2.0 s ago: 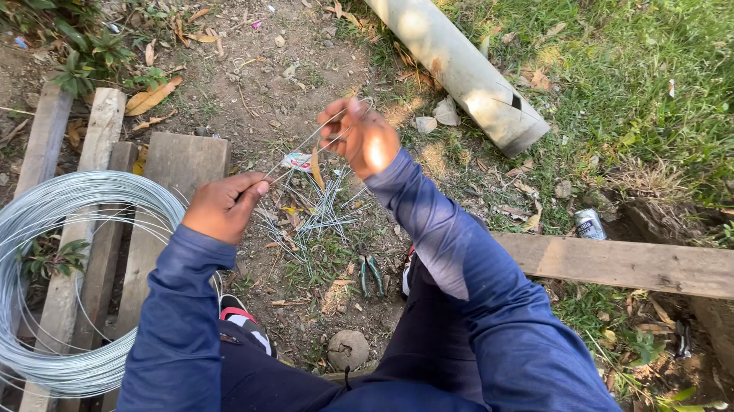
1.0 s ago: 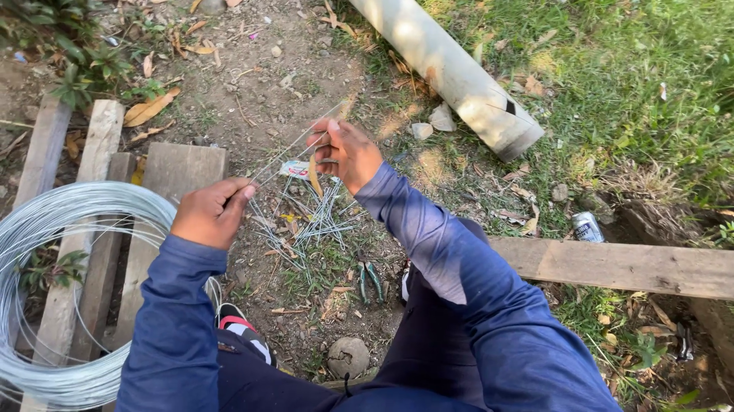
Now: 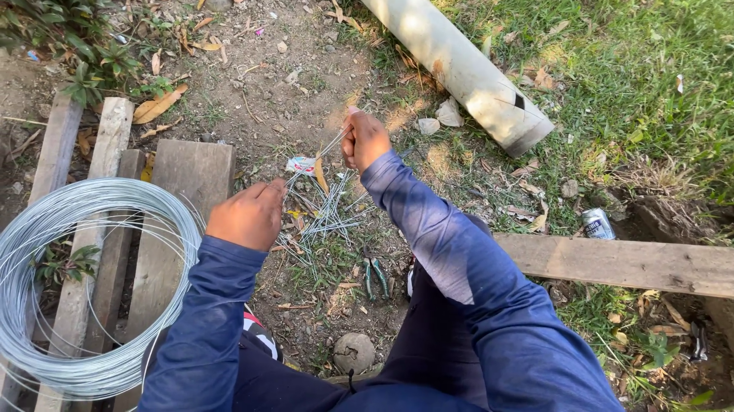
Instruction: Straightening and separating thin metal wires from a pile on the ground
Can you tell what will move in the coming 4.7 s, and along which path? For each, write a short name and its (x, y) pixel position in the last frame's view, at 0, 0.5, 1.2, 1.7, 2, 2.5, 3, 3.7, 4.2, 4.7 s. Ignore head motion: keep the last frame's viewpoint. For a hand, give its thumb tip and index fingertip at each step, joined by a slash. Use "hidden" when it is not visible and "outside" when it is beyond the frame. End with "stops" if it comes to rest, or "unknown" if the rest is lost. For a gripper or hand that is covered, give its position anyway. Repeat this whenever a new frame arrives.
left hand: (275, 196)/(276, 196) (272, 196)/(278, 178) (277, 192)/(280, 182) (282, 196)/(287, 178) (284, 202)/(288, 185) (280, 201)/(288, 187) (278, 200)/(285, 187) (275, 197)/(285, 182) (278, 198)/(288, 183) (271, 193)/(274, 182)
right hand: (356, 107)/(345, 127) (356, 104)/(345, 121) (345, 110)/(337, 145) (338, 108)/(346, 144) (336, 130)/(332, 134) (340, 108)/(346, 139) (335, 115)/(334, 142) (340, 109)/(344, 145) (337, 112)/(341, 142) (345, 108)/(327, 131)

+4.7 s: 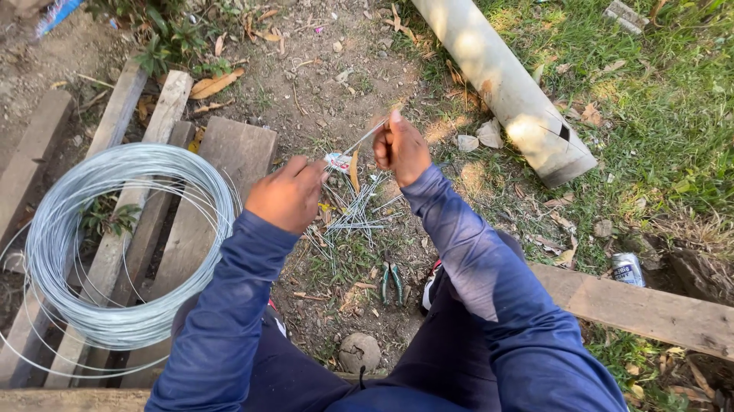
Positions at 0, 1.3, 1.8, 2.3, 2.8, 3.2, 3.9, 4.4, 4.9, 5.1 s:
folded thin metal wire: (362, 138) (363, 142) (360, 133) (358, 135) (365, 140) (359, 145) (353, 130) (363, 128) (370, 126) (372, 127)
left hand: (316, 181)/(321, 171) (322, 186)/(338, 192) (318, 175)/(329, 179) (301, 177)/(297, 147) (297, 176)/(310, 177) (294, 170)/(296, 185) (294, 170)/(308, 173) (298, 171)/(307, 177) (296, 173)/(302, 181) (299, 172)/(300, 180)
right hand: (399, 111)/(378, 130) (390, 114)/(376, 105) (388, 108)/(372, 100) (388, 113)/(385, 116) (400, 105)/(409, 84) (390, 131)/(387, 126) (398, 109)/(407, 89) (362, 126)/(352, 126) (377, 125)/(370, 121) (382, 122)/(375, 119)

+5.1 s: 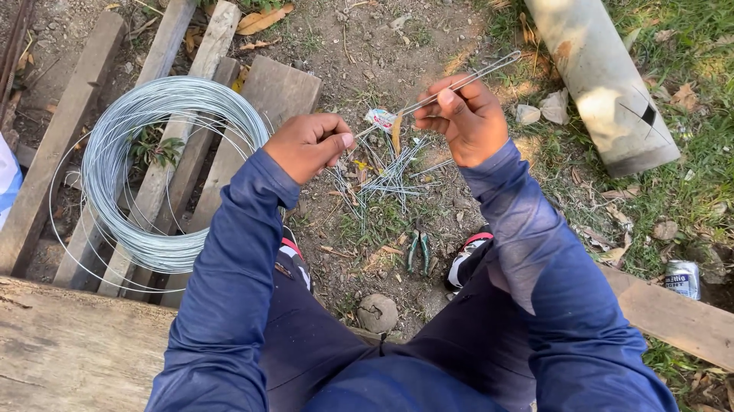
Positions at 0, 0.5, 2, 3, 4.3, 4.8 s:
folded thin metal wire: (434, 98) (436, 98) (448, 96) (450, 96) (413, 86) (427, 100)
left hand: (348, 141)/(347, 150) (354, 142)/(354, 154) (354, 147)/(372, 139) (358, 142)/(369, 143) (332, 138)/(335, 134) (351, 148)/(355, 141)
right hand: (446, 93)/(438, 89) (444, 95)/(436, 95) (456, 93)/(449, 92) (454, 97)/(454, 93) (476, 74)/(482, 42) (477, 59)/(465, 94)

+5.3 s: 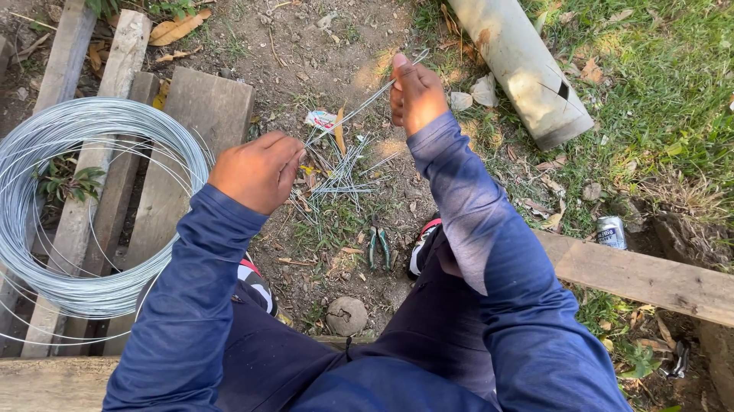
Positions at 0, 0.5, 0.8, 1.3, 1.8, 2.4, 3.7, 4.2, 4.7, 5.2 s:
folded thin metal wire: (366, 102) (364, 100) (363, 98) (370, 81) (385, 87) (365, 85) (375, 102) (351, 108) (336, 105) (356, 110)
left hand: (292, 156)/(294, 151) (288, 152)/(292, 145) (286, 150)/(287, 148) (297, 133)/(296, 139) (314, 130)/(324, 143) (300, 130)/(306, 126) (312, 136)/(313, 144) (282, 149)/(287, 158) (276, 150)/(277, 143) (296, 151)/(296, 143)
right hand: (401, 56)/(398, 81) (397, 64)/(396, 90) (396, 70)/(395, 89) (375, 65)/(379, 90) (393, 72)/(386, 87) (364, 79)/(370, 85) (373, 103)/(368, 100) (386, 82)/(371, 83) (381, 84)/(369, 110) (388, 72)/(394, 104)

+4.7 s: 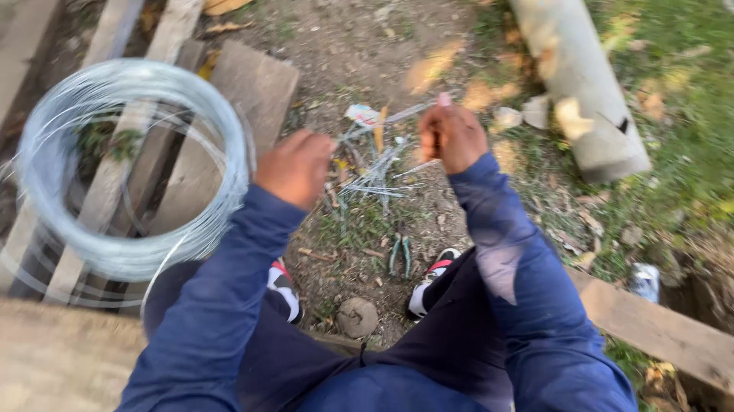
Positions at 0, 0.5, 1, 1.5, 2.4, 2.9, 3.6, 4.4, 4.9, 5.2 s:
folded thin metal wire: (393, 118) (412, 125) (414, 121) (409, 118) (414, 125) (439, 113) (435, 112) (409, 122) (409, 120) (402, 118)
left hand: (326, 156)/(329, 148) (346, 159)/(346, 151) (345, 152)/(343, 150) (341, 146)/(338, 145) (339, 149)/(342, 158) (354, 149)/(355, 150) (352, 151)/(355, 155) (333, 151)/(330, 152) (332, 152)/(330, 150) (323, 146)/(323, 146)
right hand: (442, 102)/(424, 126) (450, 90)/(450, 123) (459, 93)/(449, 128) (448, 100)/(436, 125) (412, 120)/(404, 132) (408, 115)/(396, 123) (436, 104)/(429, 105) (453, 95)/(437, 106) (452, 96)/(438, 102) (461, 94)/(441, 99)

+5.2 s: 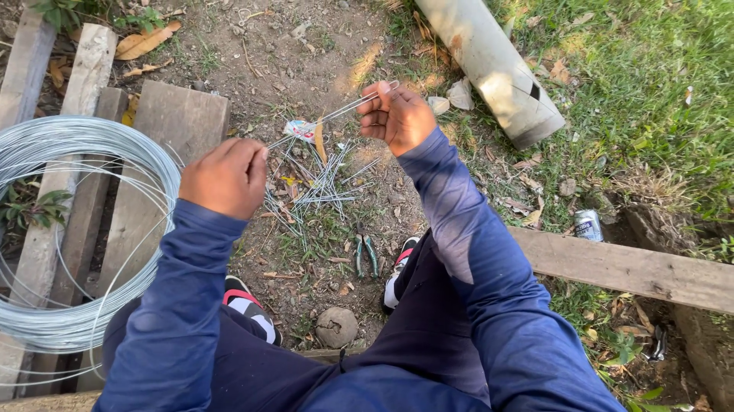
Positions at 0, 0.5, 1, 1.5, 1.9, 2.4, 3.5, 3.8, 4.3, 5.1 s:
folded thin metal wire: (334, 113) (333, 114) (349, 113) (345, 117) (341, 110) (345, 110) (345, 107) (343, 108) (339, 106) (335, 104)
left hand: (261, 153)/(260, 154) (259, 155)/(260, 164) (273, 163)/(280, 173) (279, 167)/(284, 172) (267, 154)/(270, 154) (272, 157)/(279, 163) (276, 153)/(280, 150) (267, 150)/(274, 141) (271, 158)/(278, 157) (260, 153)/(267, 154)
right hand: (384, 83)/(367, 90) (382, 94)/(370, 83) (408, 82)/(387, 54) (404, 74)/(391, 69) (371, 88)/(348, 85) (368, 87)/(353, 93) (351, 99)/(344, 94) (357, 96)/(344, 92) (352, 95)/(340, 90) (349, 99)/(338, 92)

